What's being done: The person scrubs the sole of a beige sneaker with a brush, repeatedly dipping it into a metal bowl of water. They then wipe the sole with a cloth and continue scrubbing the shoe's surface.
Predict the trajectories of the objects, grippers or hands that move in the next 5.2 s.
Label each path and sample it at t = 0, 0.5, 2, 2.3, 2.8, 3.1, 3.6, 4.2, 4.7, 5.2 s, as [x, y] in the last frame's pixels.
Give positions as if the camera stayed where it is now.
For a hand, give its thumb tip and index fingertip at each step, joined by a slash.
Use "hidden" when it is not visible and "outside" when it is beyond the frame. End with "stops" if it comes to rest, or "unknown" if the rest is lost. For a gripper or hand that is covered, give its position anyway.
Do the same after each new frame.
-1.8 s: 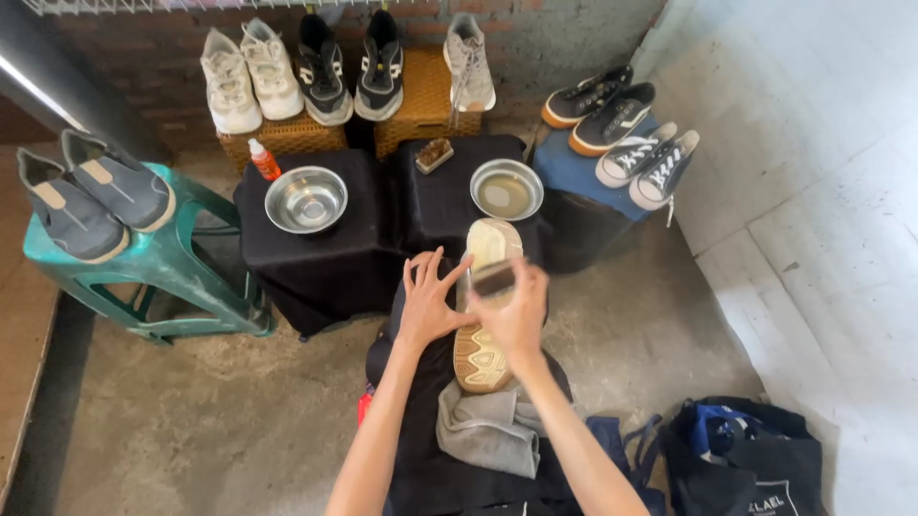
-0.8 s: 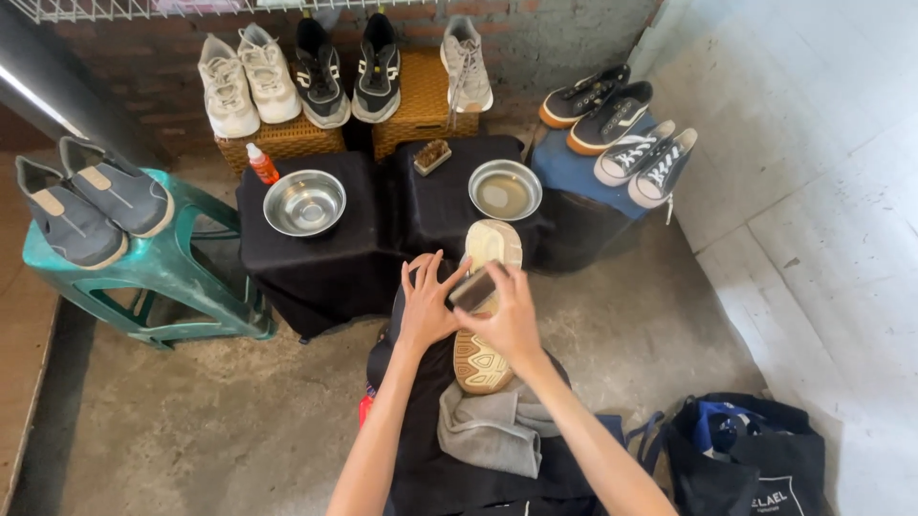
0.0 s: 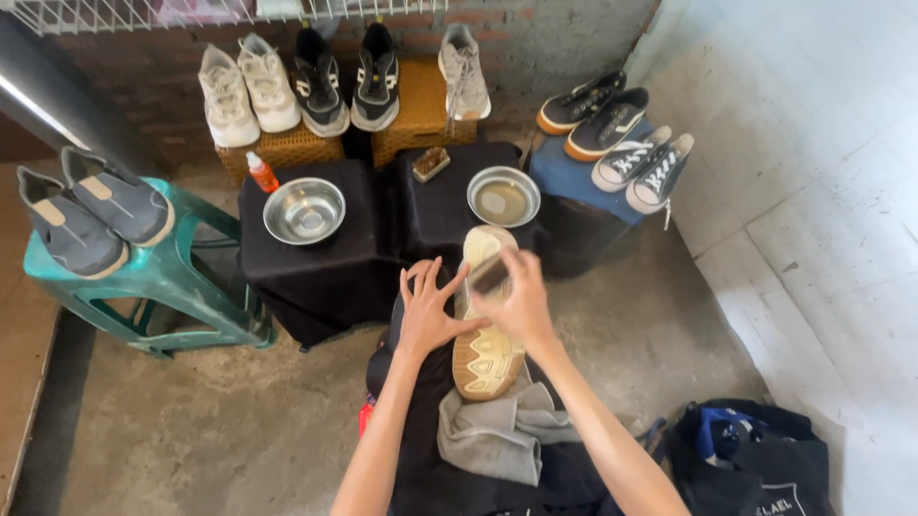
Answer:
dark wooden scrub brush: [491, 274] [491, 261] [482, 226] [478, 281] [476, 272] [477, 288] [480, 278] [495, 272] [501, 276] [485, 291]
left hand: [488, 325]/[471, 267] [493, 325]/[471, 265] [495, 332]/[450, 254] stops
right hand: [470, 299]/[500, 252] [478, 294]/[485, 232] [474, 259]/[474, 204] [480, 319]/[460, 264] [483, 306]/[458, 254] [490, 322]/[457, 276] [491, 314]/[463, 265] [471, 298]/[493, 255] [476, 302]/[495, 260] [463, 326]/[480, 277]

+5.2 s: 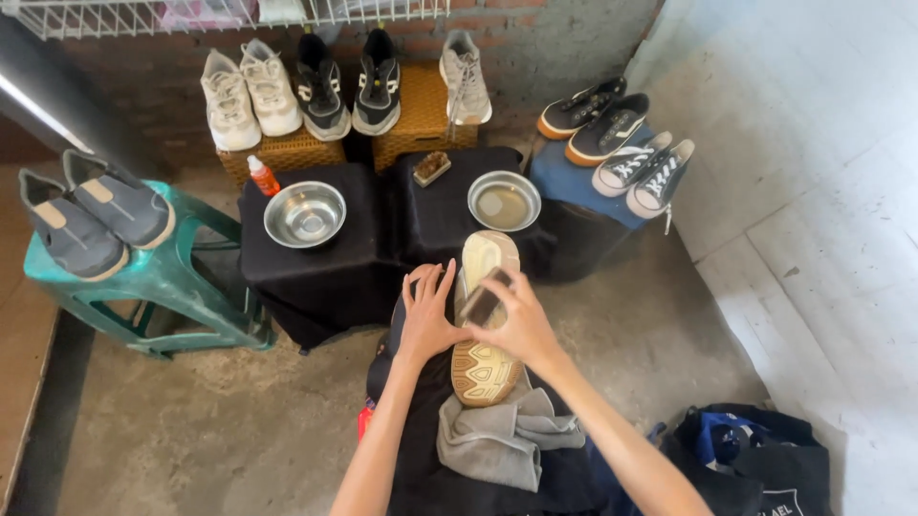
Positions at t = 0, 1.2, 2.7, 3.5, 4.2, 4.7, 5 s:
dark wooden scrub brush: [485, 297] [497, 244] [505, 221] [503, 217] [516, 286] [510, 225] [513, 306]
left hand: [489, 337]/[453, 261] [493, 341]/[453, 260] [495, 341]/[458, 263] [496, 341]/[469, 270] stops
right hand: [463, 331]/[480, 283] [486, 275]/[482, 222] [484, 229]/[505, 206] [484, 227]/[505, 209] [492, 314]/[505, 272] [491, 241]/[510, 212] [491, 334]/[504, 291]

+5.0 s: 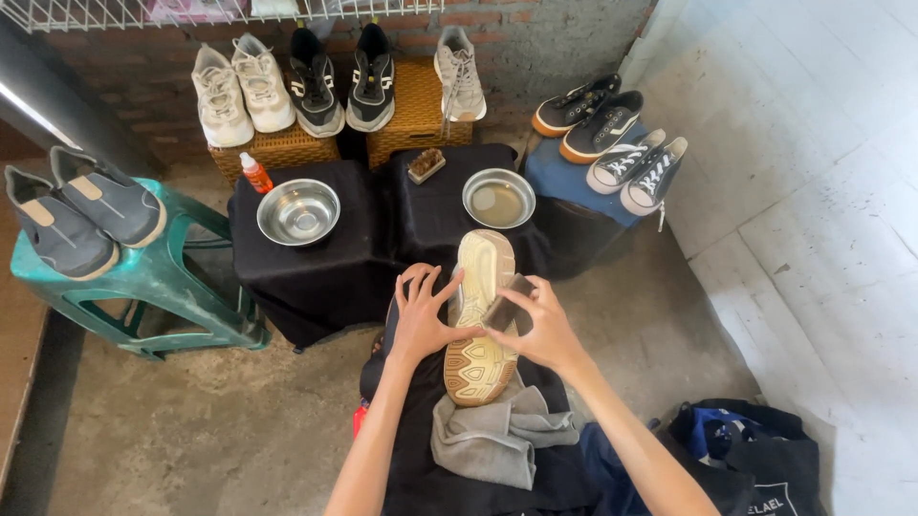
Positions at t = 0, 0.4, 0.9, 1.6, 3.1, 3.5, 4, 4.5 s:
dark wooden scrub brush: [506, 304] [504, 218] [514, 293] [510, 287] [510, 296] [516, 246] [516, 236] [519, 304]
right hand: [485, 332]/[498, 289] [486, 234]/[504, 206] [493, 324]/[504, 281] [497, 325]/[499, 282] [497, 334]/[497, 287] [493, 269]/[507, 231] [492, 256]/[507, 220] [499, 337]/[506, 293]

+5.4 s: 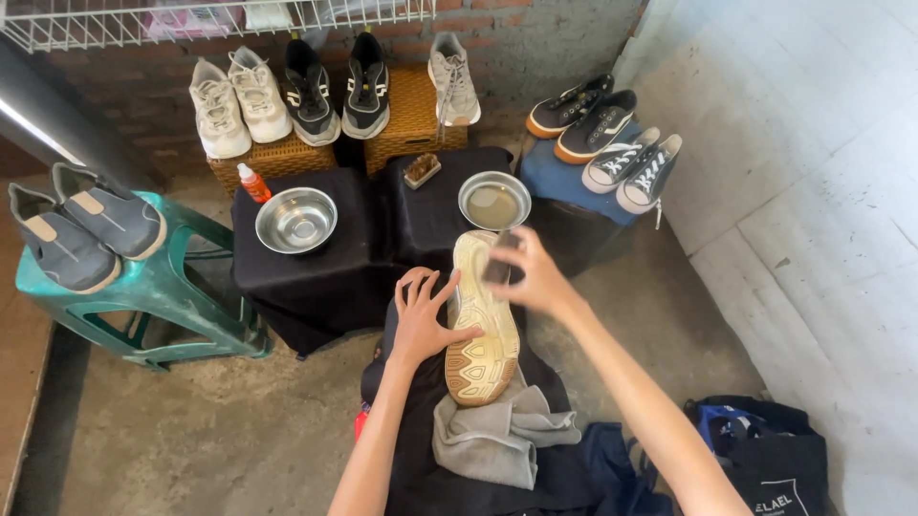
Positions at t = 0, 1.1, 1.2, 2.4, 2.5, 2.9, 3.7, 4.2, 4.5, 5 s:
dark wooden scrub brush: [502, 259] [489, 250] [486, 290] [479, 266] [483, 308] [481, 227] [484, 264] [479, 231] [465, 301] [455, 275]
right hand: [487, 294]/[490, 255] [473, 282]/[475, 244] [479, 331]/[469, 290] [474, 303]/[464, 266] [488, 349]/[469, 315] [467, 256]/[467, 218] [480, 300]/[467, 263] [466, 265]/[465, 227] [471, 343]/[451, 310] [457, 314]/[439, 279]

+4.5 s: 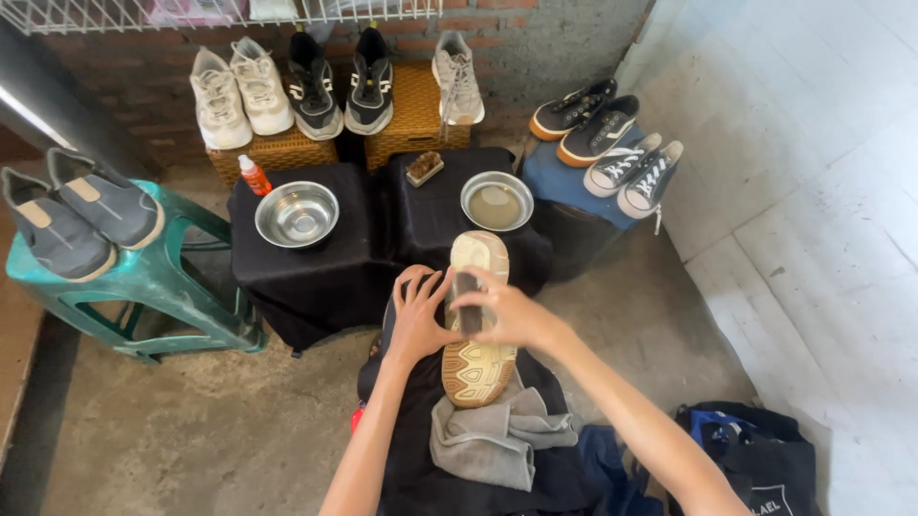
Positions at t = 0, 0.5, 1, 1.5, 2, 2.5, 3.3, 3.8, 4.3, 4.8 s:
dark wooden scrub brush: [468, 302] [457, 276] [458, 243] [489, 229] [497, 217] [472, 221] [494, 231] [497, 245] [500, 261] [494, 259]
right hand: [472, 344]/[453, 310] [459, 315]/[442, 280] [443, 277]/[443, 233] [468, 248]/[480, 213] [477, 227]/[497, 209] [448, 236]/[465, 211] [466, 249]/[483, 219] [474, 275]/[483, 237] [480, 296]/[486, 254] [467, 288]/[482, 250]

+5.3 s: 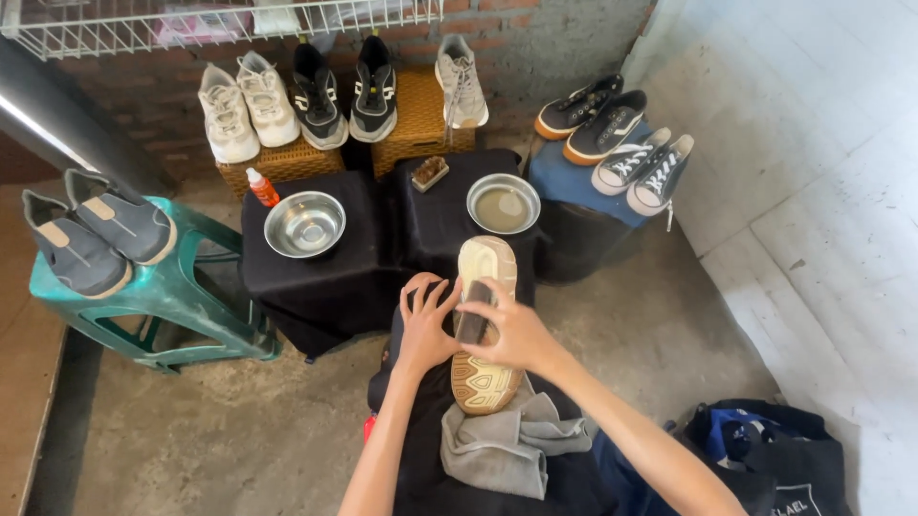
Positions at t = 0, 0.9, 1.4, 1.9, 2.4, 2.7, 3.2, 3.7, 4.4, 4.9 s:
dark wooden scrub brush: [475, 312] [447, 217] [455, 224] stops
grey cloth: [505, 447] [505, 447] [505, 447] [519, 406] [596, 474] [489, 311] [470, 331] [489, 325] [508, 308] [497, 339]
left hand: [482, 343]/[461, 282] [484, 337]/[457, 281] [481, 340]/[456, 282] [481, 338]/[455, 283] [481, 341]/[451, 284] [473, 339]/[446, 275] [464, 332]/[449, 276] [477, 343]/[442, 273] [484, 348]/[464, 278] [482, 349]/[464, 281]
right hand: [460, 354]/[459, 312] [444, 246]/[451, 196] [466, 412]/[449, 389] [521, 381]/[513, 372] [584, 417]/[579, 419] [484, 257]/[484, 236] [482, 341]/[484, 326] [454, 312]/[460, 284] [478, 258]/[479, 230] [493, 352]/[495, 326]

